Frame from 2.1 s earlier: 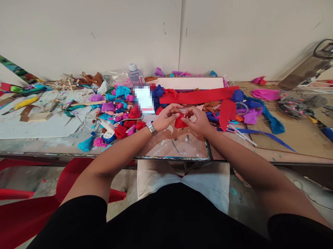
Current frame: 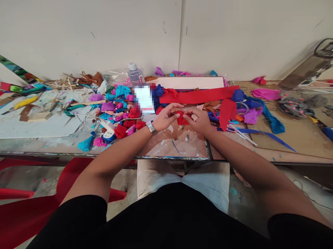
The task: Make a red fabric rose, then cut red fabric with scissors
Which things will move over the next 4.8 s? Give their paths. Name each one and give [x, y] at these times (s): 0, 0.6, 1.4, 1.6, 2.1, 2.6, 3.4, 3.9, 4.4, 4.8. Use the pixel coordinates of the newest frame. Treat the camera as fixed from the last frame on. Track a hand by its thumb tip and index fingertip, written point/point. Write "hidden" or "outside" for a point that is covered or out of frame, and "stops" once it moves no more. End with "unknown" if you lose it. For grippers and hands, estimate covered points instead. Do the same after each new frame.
red fabric rose: [182, 119] [182, 120] [181, 124] [181, 123] [182, 121] [183, 113] [184, 112] [184, 115] stops
left hand: [181, 116]/[182, 108] [182, 117]/[185, 109] [181, 118]/[185, 104] [181, 118]/[184, 105] [183, 124]/[185, 110] [184, 117]/[176, 119] [184, 119]/[178, 118] [185, 122]/[182, 114] [186, 123]/[182, 124] [186, 123]/[181, 124]
right hand: [183, 116]/[184, 116] [182, 116]/[184, 116] [182, 119]/[177, 114] [182, 118]/[180, 115] [182, 119]/[178, 113] [187, 112]/[186, 106] [187, 111]/[188, 109] [185, 112]/[186, 112] [179, 120]/[183, 113] [180, 119]/[181, 117]

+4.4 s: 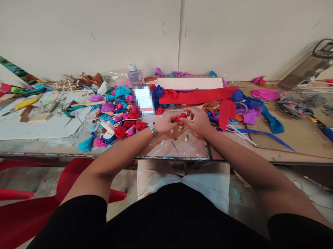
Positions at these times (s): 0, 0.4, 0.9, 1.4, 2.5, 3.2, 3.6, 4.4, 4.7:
red fabric rose: [182, 116] [182, 116] [182, 115] [178, 113] [177, 112] [178, 109] [177, 108] stops
left hand: [186, 124]/[181, 125] [186, 124]/[181, 125] [185, 122]/[181, 123] [180, 116]/[180, 118] [177, 113]/[176, 114] [177, 113]/[177, 117] [177, 112]/[175, 116] [177, 111]/[175, 116] [176, 112]/[172, 115]
right hand: [179, 120]/[183, 113] [179, 119]/[181, 117] [179, 118]/[181, 119] [178, 115]/[177, 114] [177, 112]/[177, 114] [176, 111]/[177, 114] stops

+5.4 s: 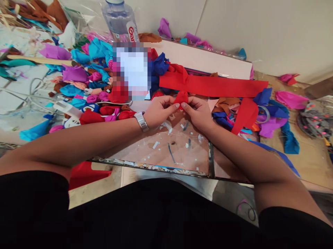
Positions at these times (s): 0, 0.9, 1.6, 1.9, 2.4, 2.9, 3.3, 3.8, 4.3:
right hand: [182, 104]/[181, 106] [182, 106]/[178, 105] [182, 106]/[180, 106] [184, 105]/[188, 99] [183, 105]/[185, 95] [182, 104]/[181, 106] [181, 104]/[181, 109] [181, 105]/[181, 110] [181, 104]/[180, 107]

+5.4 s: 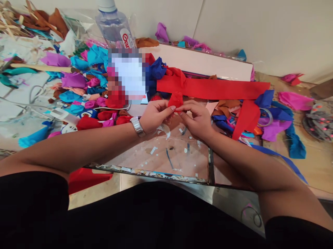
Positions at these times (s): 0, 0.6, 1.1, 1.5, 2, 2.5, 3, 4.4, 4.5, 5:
red fabric rose: [176, 100] [176, 102] [178, 104] [179, 105] [181, 109] [182, 111] [179, 116] stops
left hand: [180, 107]/[173, 114] [182, 111]/[175, 115] [184, 115]/[176, 116] [181, 115]/[174, 116] [178, 116]/[172, 117] [181, 113]/[173, 114] [180, 116]/[175, 116] [180, 111]/[176, 115] [180, 111]/[176, 114] [181, 114]/[177, 115]
right hand: [178, 112]/[176, 112] [179, 111]/[180, 110] [179, 111]/[185, 106] [179, 111]/[186, 99] [177, 115]/[182, 100] [176, 115]/[180, 112] stops

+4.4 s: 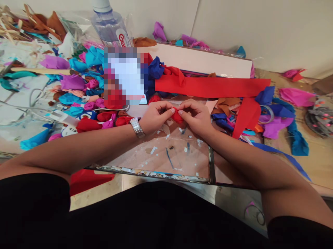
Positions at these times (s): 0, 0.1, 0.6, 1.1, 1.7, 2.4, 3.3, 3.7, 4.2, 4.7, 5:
red fabric rose: [177, 116] [177, 116] [178, 116] [177, 116] [174, 111] [171, 112] [172, 112] [173, 112] [172, 112] stops
left hand: [179, 110]/[175, 114] [179, 110]/[175, 114] [180, 114]/[176, 114] [179, 113]/[175, 114] [179, 112]/[174, 113] [178, 115]/[174, 115] [181, 116]/[177, 116] [182, 114]/[178, 115] [179, 113]/[178, 112] [180, 118]/[178, 114] [179, 118]/[176, 117]

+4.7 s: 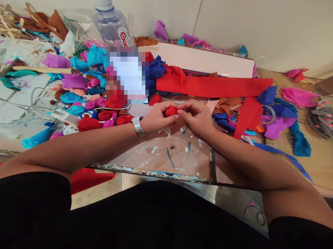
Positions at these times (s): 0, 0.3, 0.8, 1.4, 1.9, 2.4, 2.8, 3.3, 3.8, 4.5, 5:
left hand: [181, 117]/[179, 114] [180, 117]/[177, 116] [181, 115]/[178, 114] [180, 116]/[177, 114] [180, 112]/[176, 114] [179, 110]/[176, 112] [179, 108]/[175, 110] [179, 107]/[176, 111] [178, 107]/[175, 112] [182, 108]/[176, 114] [182, 108]/[179, 112]
right hand: [176, 111]/[178, 111] [176, 112]/[178, 112] [179, 110]/[175, 110] [180, 111]/[175, 111] [180, 112]/[176, 111] [179, 116]/[176, 113] [178, 115]/[174, 112] [178, 114]/[174, 114] [177, 116]/[171, 114] [176, 116]/[173, 114] [177, 114]/[179, 109]

